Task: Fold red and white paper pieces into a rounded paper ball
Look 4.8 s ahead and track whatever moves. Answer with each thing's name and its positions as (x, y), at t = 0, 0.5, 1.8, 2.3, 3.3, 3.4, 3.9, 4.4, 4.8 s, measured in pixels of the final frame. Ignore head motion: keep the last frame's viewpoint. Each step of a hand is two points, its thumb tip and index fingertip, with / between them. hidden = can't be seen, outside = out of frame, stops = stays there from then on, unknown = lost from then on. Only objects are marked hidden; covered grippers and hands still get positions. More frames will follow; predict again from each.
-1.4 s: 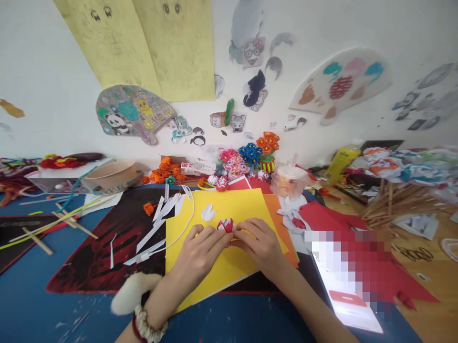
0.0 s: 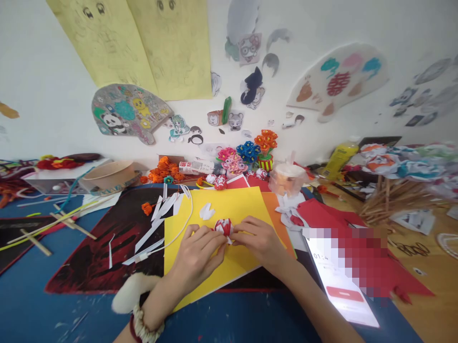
red and white paper ball: (223, 228) (223, 227) (221, 233) (229, 232) (235, 241) (235, 241) (237, 236) (237, 235) (239, 230)
left hand: (224, 241)/(229, 243) (224, 243)/(229, 243) (225, 244)/(225, 253) (224, 242)/(226, 251) (230, 247)/(232, 256) (228, 245)/(229, 254) (229, 242)/(228, 249) (225, 236)/(223, 245) (233, 246)/(233, 263)
right hand: (232, 237)/(228, 240) (232, 239)/(225, 238) (231, 239)/(227, 247) (240, 219)/(220, 226) (227, 235)/(230, 230) (228, 233)/(231, 229) (232, 227)/(234, 225) (230, 233)/(234, 225) (230, 231)/(239, 222)

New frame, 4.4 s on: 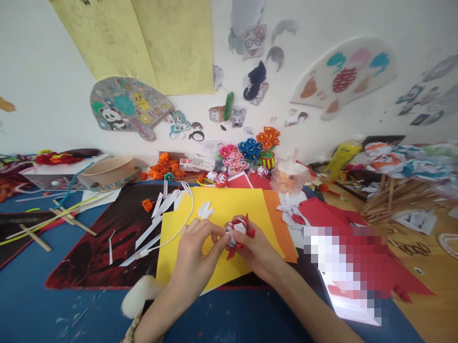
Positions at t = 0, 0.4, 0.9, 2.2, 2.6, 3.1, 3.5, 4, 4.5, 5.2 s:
red and white paper ball: (238, 233) (240, 229) (240, 229) (235, 240) (226, 234) (227, 237) (224, 237) (228, 242) (228, 239) (230, 250)
left hand: (227, 234)/(224, 243) (234, 245)/(234, 261) (233, 247)/(234, 262) (229, 252)/(233, 226) (225, 246)/(223, 226) (226, 246)/(226, 229) (226, 249)/(226, 222) (232, 252)/(227, 228) (227, 247)/(229, 229) (232, 258)/(236, 237)
right hand: (232, 231)/(235, 223) (231, 229)/(241, 221) (235, 224)/(240, 219) (239, 252)/(230, 205) (226, 252)/(224, 218) (228, 248)/(223, 224) (225, 248)/(222, 225) (228, 254)/(220, 218) (224, 253)/(222, 216) (232, 232)/(235, 234)

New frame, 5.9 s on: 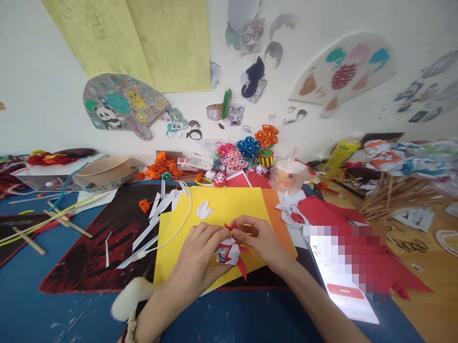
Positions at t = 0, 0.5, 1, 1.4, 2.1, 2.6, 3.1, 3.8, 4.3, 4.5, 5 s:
red and white paper ball: (229, 251) (228, 250) (229, 249) (230, 241) (222, 240) (227, 250) (228, 251) (223, 235) (234, 218) (235, 210) (229, 217)
left hand: (232, 258)/(234, 237) (232, 255)/(234, 239) (229, 255)/(234, 239) (234, 258)/(230, 226) (221, 243)/(222, 229) (224, 251)/(230, 240) (220, 253)/(233, 244) (231, 247)/(221, 226) (220, 224)/(222, 228) (222, 219)/(225, 224) (228, 229)/(221, 214)
right hand: (231, 231)/(232, 230) (230, 232)/(232, 231) (231, 231)/(232, 229) (235, 227)/(235, 225) (223, 248)/(222, 230) (234, 229)/(231, 217) (232, 229)/(234, 233) (227, 240)/(226, 216) (242, 216)/(237, 203) (233, 227)/(239, 199) (231, 227)/(234, 206)

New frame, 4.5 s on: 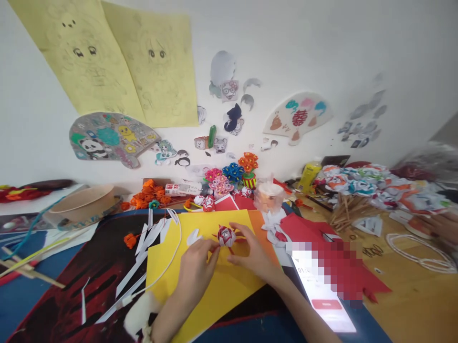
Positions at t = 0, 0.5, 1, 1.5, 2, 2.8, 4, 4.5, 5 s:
red and white paper ball: (227, 236) (222, 245) (221, 251) (225, 251) (223, 251) (229, 263) (231, 268) (228, 260) (226, 248)
left hand: (216, 248)/(219, 252) (222, 257)/(214, 241) (221, 258)/(219, 244) (217, 260)/(222, 242) (222, 261)/(222, 240) (232, 272)/(233, 253) (233, 277)/(234, 258) (228, 268)/(229, 252) (222, 259)/(220, 236)
right hand: (227, 255)/(230, 225) (225, 255)/(226, 232) (224, 259)/(222, 236) (222, 259)/(222, 232) (235, 241)/(221, 232) (230, 247)/(230, 250) (229, 249)/(230, 251) (236, 258)/(224, 234) (236, 245)/(226, 228)

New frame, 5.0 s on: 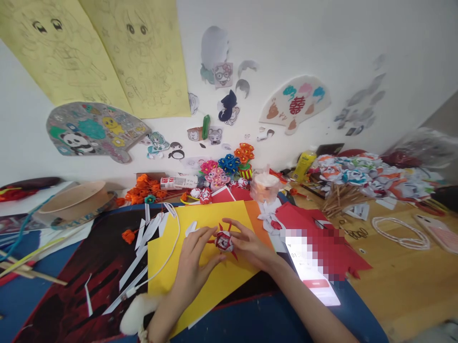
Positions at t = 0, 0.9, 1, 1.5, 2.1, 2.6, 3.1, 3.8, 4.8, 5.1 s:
red and white paper ball: (224, 241) (217, 232) (217, 233) (220, 237) (219, 235) (221, 235) (221, 237) (221, 242) (221, 247) (221, 259)
left hand: (221, 252)/(217, 230) (214, 247)/(217, 241) (215, 247)/(218, 242) (220, 254)/(226, 250) (219, 253)/(224, 247) (216, 251)/(225, 247) (218, 256)/(227, 251) (219, 265)/(221, 270) (215, 250)/(221, 252) (221, 248)/(221, 257)
right hand: (233, 239)/(223, 222) (219, 251)/(218, 241) (220, 248)/(219, 240) (225, 247)/(223, 248) (226, 247)/(222, 248) (225, 246)/(223, 249) (227, 247)/(225, 250) (229, 255)/(229, 264) (227, 248)/(227, 256) (225, 247)/(229, 253)

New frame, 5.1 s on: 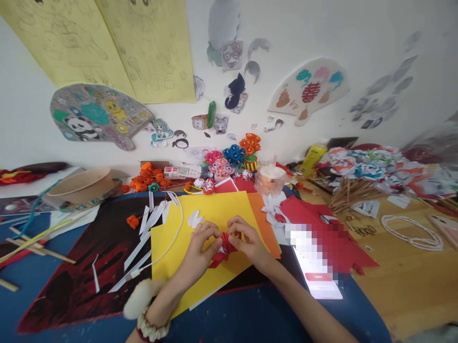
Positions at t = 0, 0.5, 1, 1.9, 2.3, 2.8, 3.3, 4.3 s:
red and white paper ball: (223, 247) (225, 245) (225, 249) (229, 238) (226, 226) (224, 227) (226, 229) (224, 231)
left hand: (223, 236)/(222, 245) (220, 234)/(219, 245) (222, 234)/(216, 245) (226, 242)/(229, 241) (219, 237)/(223, 237) (219, 240)/(224, 240) (219, 247)/(228, 244) (217, 241)/(227, 244)
right hand: (227, 235)/(230, 242) (222, 255)/(218, 241) (222, 261)/(216, 240) (219, 251)/(218, 228) (221, 240)/(227, 218) (230, 235)/(224, 233) (232, 241)/(231, 252) (231, 235)/(226, 245)

